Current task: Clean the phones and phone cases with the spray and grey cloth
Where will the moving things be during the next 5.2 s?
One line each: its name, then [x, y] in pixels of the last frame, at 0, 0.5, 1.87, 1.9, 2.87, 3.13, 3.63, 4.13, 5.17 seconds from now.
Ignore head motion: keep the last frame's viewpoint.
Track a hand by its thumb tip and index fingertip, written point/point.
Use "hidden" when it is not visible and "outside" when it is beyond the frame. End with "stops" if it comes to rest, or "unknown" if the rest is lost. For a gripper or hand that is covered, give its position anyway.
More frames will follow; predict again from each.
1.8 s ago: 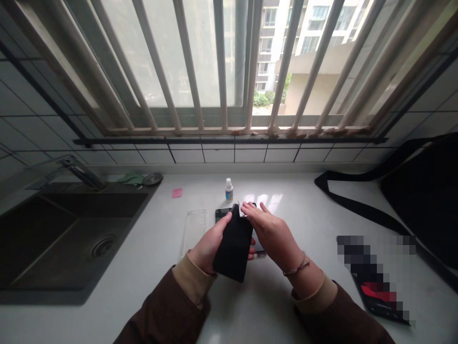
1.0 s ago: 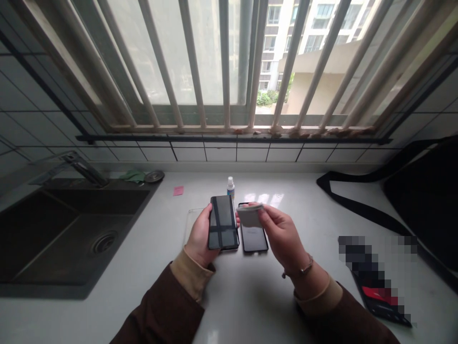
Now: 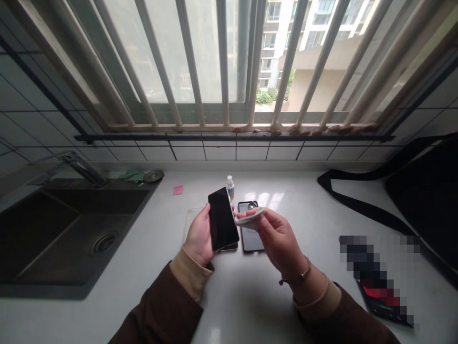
grey smartphone with barcode sticker: [223, 220] [233, 233] [219, 217] [218, 217] [244, 232] [246, 241] [243, 237] [243, 238] hidden
grey cleaning cloth: [250, 219] [247, 207] [236, 223] [236, 223] [255, 202] [251, 213] [252, 201] [247, 206] [225, 243]
left hand: [213, 204]/[230, 203] [232, 211]/[246, 212] [209, 206]/[223, 200] [207, 205]/[221, 199] [241, 216]/[251, 212] [246, 219]/[257, 214] [239, 214]/[254, 218] [233, 210]/[255, 224] unknown
right hand: [259, 215]/[247, 215] [255, 216]/[245, 208] [244, 231]/[232, 222] [245, 232]/[233, 223] [263, 211]/[253, 201] [260, 219]/[247, 208] [260, 214]/[249, 200] [257, 219]/[244, 201] [238, 248]/[216, 246]

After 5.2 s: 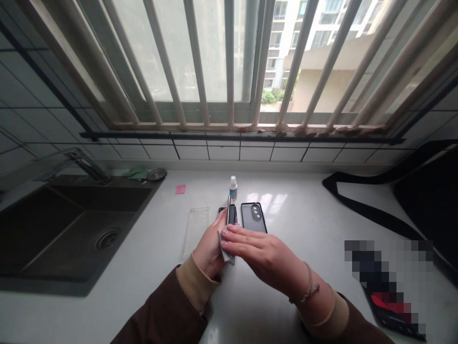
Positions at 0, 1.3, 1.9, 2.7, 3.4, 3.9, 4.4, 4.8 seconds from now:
grey smartphone with barcode sticker: hidden [203, 217] [242, 254] [238, 255] [236, 258] [232, 244] [227, 233] [224, 232]
grey cleaning cloth: [228, 245] [233, 246] [246, 211] [238, 224] [237, 227] [236, 232] [223, 255] [223, 249]
right hand: [241, 251]/[219, 248] [236, 235]/[228, 240] [256, 220]/[247, 206] [248, 232]/[231, 219] [247, 234]/[229, 221] [247, 239]/[227, 232] [234, 259]/[214, 259] [237, 254]/[214, 252]

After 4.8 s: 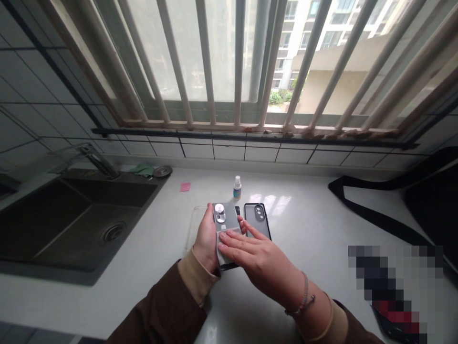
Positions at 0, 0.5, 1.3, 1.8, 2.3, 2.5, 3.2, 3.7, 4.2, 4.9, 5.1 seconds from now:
grey smartphone with barcode sticker: [228, 230] [221, 228] [236, 239] [241, 246] [238, 249] [233, 244] [239, 243] [232, 231] [245, 255] [234, 238] [235, 242]
grey cleaning cloth: [227, 247] [226, 249] [238, 219] [248, 215] [264, 212] [266, 213] [256, 216] [224, 263] [257, 210] [236, 273] [253, 239]
left hand: [216, 204]/[240, 212] [199, 207]/[224, 206] [224, 205]/[249, 208] [233, 208]/[253, 212] [234, 209]/[250, 219] [225, 206]/[242, 216] [233, 207]/[252, 210] [219, 205]/[242, 205] [239, 211]/[264, 213] [217, 206]/[240, 206] [221, 205]/[244, 207]
right hand: [240, 253]/[218, 249] [225, 280]/[219, 253] [242, 236]/[235, 218] [254, 228]/[247, 208] [277, 200]/[263, 203] [272, 203]/[266, 204] [260, 219]/[252, 206] [240, 265]/[222, 268] [264, 218]/[255, 206] [249, 274]/[237, 286] [258, 232]/[247, 238]

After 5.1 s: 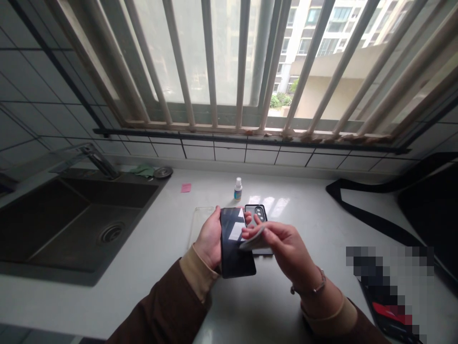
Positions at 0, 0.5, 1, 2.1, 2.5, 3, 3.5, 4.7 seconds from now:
grey smartphone with barcode sticker: [236, 243] [233, 239] [236, 242] [238, 244] [236, 236] [257, 231] [266, 225] [260, 229]
grey cleaning cloth: [255, 239] [241, 240] [267, 214] [254, 196] stops
left hand: [222, 206]/[245, 208] [217, 207]/[240, 207] [219, 208]/[240, 211] [222, 207]/[244, 212] [216, 203]/[240, 203] [232, 206]/[242, 205] [245, 225]/[248, 229] [248, 233]/[251, 233]
right hand: [260, 232]/[249, 238] [252, 249]/[236, 247] [273, 206]/[264, 206] [260, 185]/[264, 189] [253, 211]/[245, 233] [264, 208]/[247, 215] [272, 207]/[272, 208] [263, 217]/[260, 220]

